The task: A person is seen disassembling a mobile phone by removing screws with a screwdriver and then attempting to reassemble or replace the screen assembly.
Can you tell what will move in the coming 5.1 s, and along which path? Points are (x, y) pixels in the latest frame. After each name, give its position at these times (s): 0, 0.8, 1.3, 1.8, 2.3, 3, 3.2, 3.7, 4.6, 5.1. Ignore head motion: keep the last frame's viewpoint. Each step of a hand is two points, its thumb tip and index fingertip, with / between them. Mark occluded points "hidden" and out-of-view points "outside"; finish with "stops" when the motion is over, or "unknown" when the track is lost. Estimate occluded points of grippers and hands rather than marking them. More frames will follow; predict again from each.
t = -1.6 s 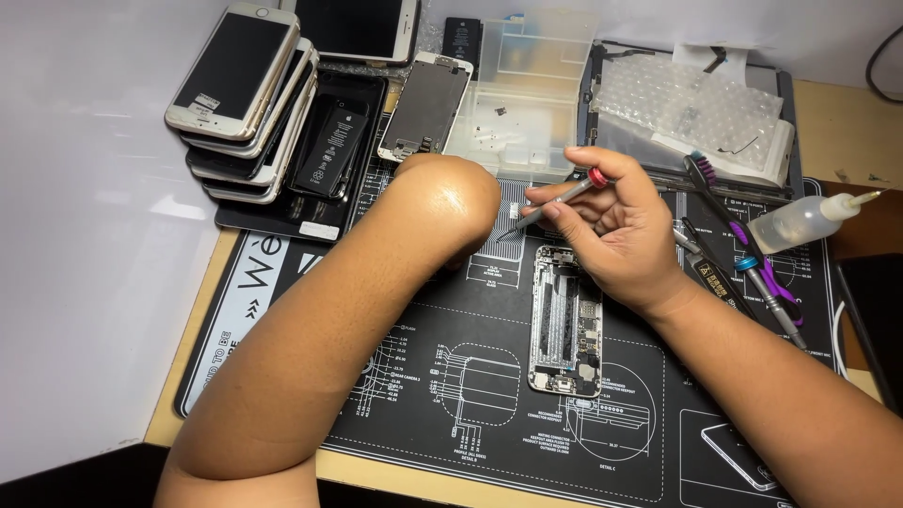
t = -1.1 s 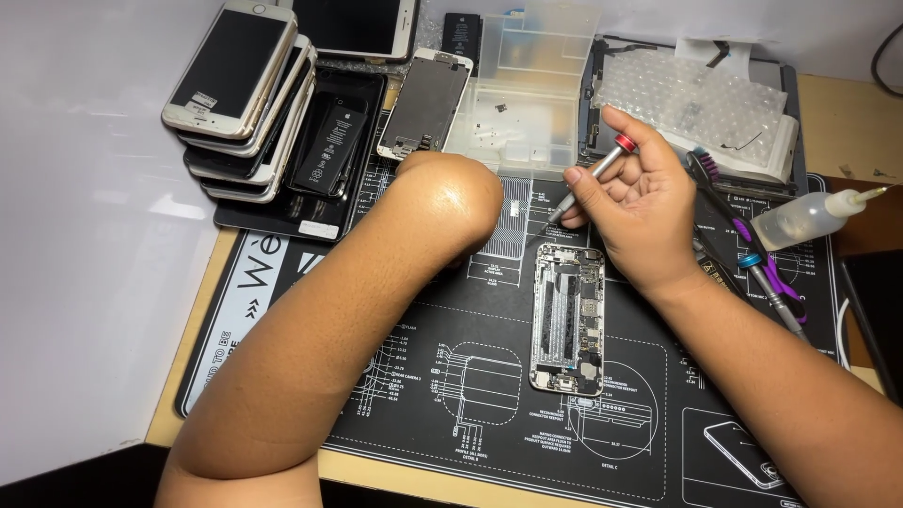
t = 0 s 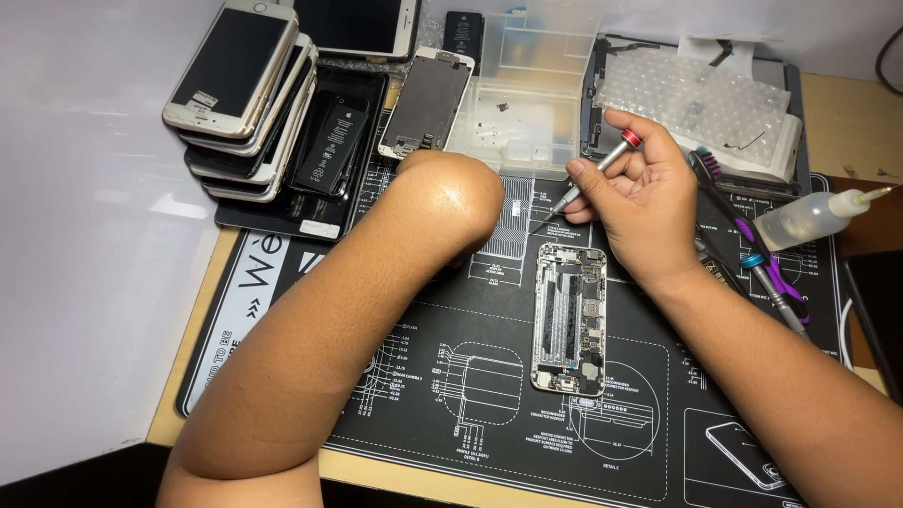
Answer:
silver screwdriver with red cap: (584, 182) (584, 181) (589, 177) (588, 179) (587, 179) (614, 185) (604, 219) (588, 221) (571, 235) (580, 236)
left hand: (446, 248)/(469, 218) (444, 245)/(464, 225) (448, 241)/(464, 228) (447, 238)/(465, 226) (445, 236)/(465, 223) (454, 264)/(464, 230) (449, 257)/(460, 231) (454, 254)/(463, 229) (465, 235)/(480, 214) (464, 227)/(473, 220)
right hand: (575, 161)/(610, 114) (581, 160)/(614, 111) (592, 158)/(618, 105) (593, 160)/(617, 106) (591, 158)/(617, 106) (603, 180)/(654, 125) (591, 218)/(639, 167) (572, 218)/(613, 172) (558, 238)/(564, 205) (576, 237)/(574, 208)

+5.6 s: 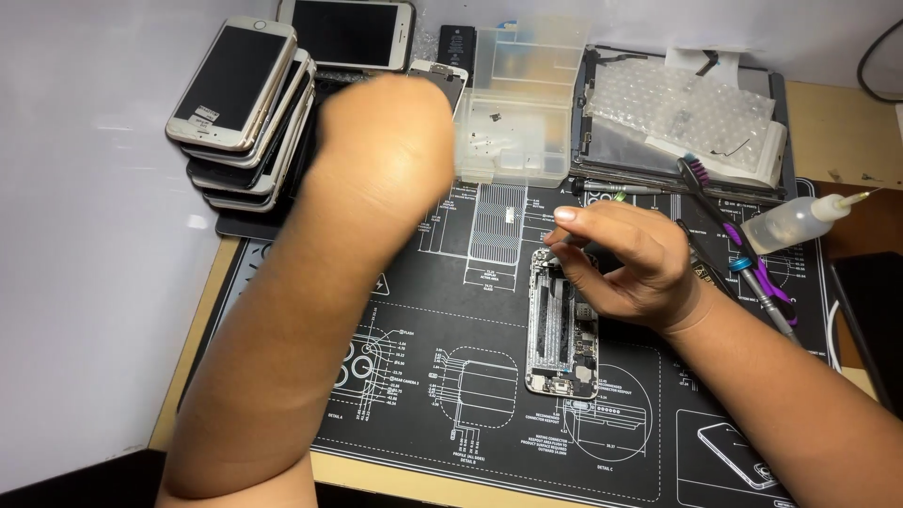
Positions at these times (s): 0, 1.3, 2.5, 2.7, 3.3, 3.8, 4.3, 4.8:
silver screwdriver with red cap: (562, 236) (626, 258) (661, 265) stops
white phone screen assembly: (443, 85) (450, 36) (455, 130) (446, 135) (474, 131) (457, 142) (451, 142) (443, 149)
opened phone chassis: (563, 323) (563, 323) (475, 283) (474, 281) (458, 266) (458, 276) stops
left hand: (409, 156)/(424, 158) (445, 30)/(416, 39) (445, 189)/(452, 145) (429, 195)/(435, 151) (449, 202)/(455, 183) (443, 201)/(446, 186) (445, 203)/(454, 183) (435, 210)/(447, 191)
right hand: (557, 243)/(562, 214) (636, 261)/(657, 256) (466, 318)/(496, 272) (458, 316)/(499, 277) (447, 306)/(485, 266) (474, 238)/(476, 225) (491, 244)/(483, 230) (484, 240)/(468, 226)

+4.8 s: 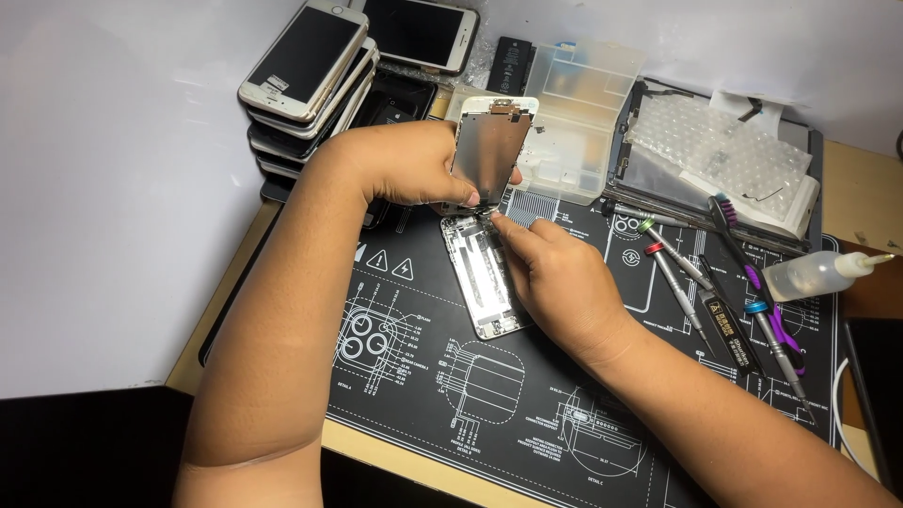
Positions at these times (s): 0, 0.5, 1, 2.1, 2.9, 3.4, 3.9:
white phone screen assembly: (491, 150) (487, 149) (499, 157) (513, 164) (520, 167) (521, 185) (530, 192)
opened phone chassis: (484, 275) (481, 275) (486, 280) (499, 292) stops
left hand: (473, 205)/(485, 190) (476, 206)/(499, 191) (488, 213)/(512, 195) (486, 231)/(538, 197) (490, 233)/(541, 195) (475, 227)/(540, 213) (484, 231)/(546, 216)
right hand: (514, 242)/(500, 226) (479, 272)/(501, 231) (467, 314)/(524, 254) (472, 322)/(509, 241) (475, 323)/(505, 232) (476, 322)/(511, 240) (485, 312)/(516, 244)

